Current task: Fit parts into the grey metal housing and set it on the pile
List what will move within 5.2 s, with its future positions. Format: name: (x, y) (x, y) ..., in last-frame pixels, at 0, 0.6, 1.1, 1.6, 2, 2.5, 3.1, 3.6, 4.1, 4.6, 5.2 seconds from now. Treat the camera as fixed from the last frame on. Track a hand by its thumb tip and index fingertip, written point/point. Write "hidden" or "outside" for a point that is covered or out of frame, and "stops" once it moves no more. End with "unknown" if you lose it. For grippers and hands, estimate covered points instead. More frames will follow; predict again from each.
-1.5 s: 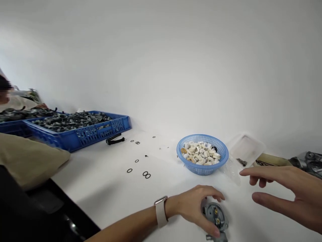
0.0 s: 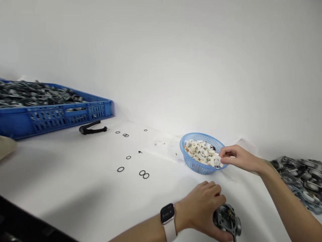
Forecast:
grey metal carburetor housing: (226, 220) (227, 218) (233, 218) (231, 218) (228, 218) (227, 219) (227, 218) (228, 218) (230, 216) stops
white plastic float: (218, 162) (229, 208) (225, 210) (225, 211) (223, 214) (224, 216) (224, 215) (223, 213) (225, 211) stops
left hand: outside/(218, 207) (224, 230)/(224, 204) (232, 215)/(225, 206) (227, 217)/(227, 205) (224, 222)/(224, 209) (229, 234)/(222, 209) (229, 232)/(223, 210) (225, 221)/(225, 209) (227, 218)/(226, 207) stops
right hand: (218, 159)/(222, 163) (236, 205)/(233, 204) (224, 202)/(224, 207) (234, 189)/(226, 187) (251, 165)/(248, 166) (233, 162)/(235, 162) (239, 157)/(235, 158) (231, 203)/(231, 204) (230, 203)/(230, 204) (233, 203)/(229, 207) (240, 220)/(230, 206)

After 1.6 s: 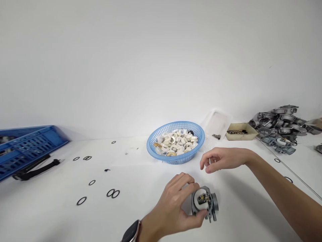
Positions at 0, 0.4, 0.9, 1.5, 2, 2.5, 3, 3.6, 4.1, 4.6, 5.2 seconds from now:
left hand: (202, 205)/(201, 192) (202, 208)/(198, 198) (210, 217)/(199, 196) (209, 215)/(199, 197) (203, 208)/(200, 197) (204, 205)/(201, 195) stops
right hand: (205, 173)/(201, 171) (230, 134)/(228, 136) (215, 137)/(217, 137) (217, 131)/(215, 133) (205, 188)/(208, 187) (204, 188)/(208, 187) (208, 187)/(206, 191) (216, 201)/(205, 191) (217, 205)/(202, 193) stops

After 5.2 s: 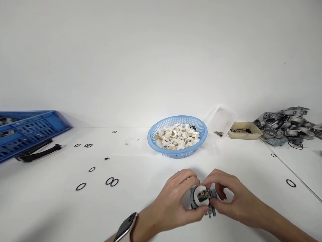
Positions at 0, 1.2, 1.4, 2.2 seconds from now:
grey metal carburetor housing: (204, 199) (255, 141) (292, 142) (290, 144)
white plastic float: (200, 196) (254, 138) (292, 140) (290, 142)
left hand: (204, 202)/(202, 191) (190, 177)/(189, 181) (194, 182)/(192, 185) (196, 186)/(195, 186)
right hand: (214, 202)/(201, 191) (249, 143)/(254, 128) (282, 144)/(292, 135) (279, 144)/(292, 136)

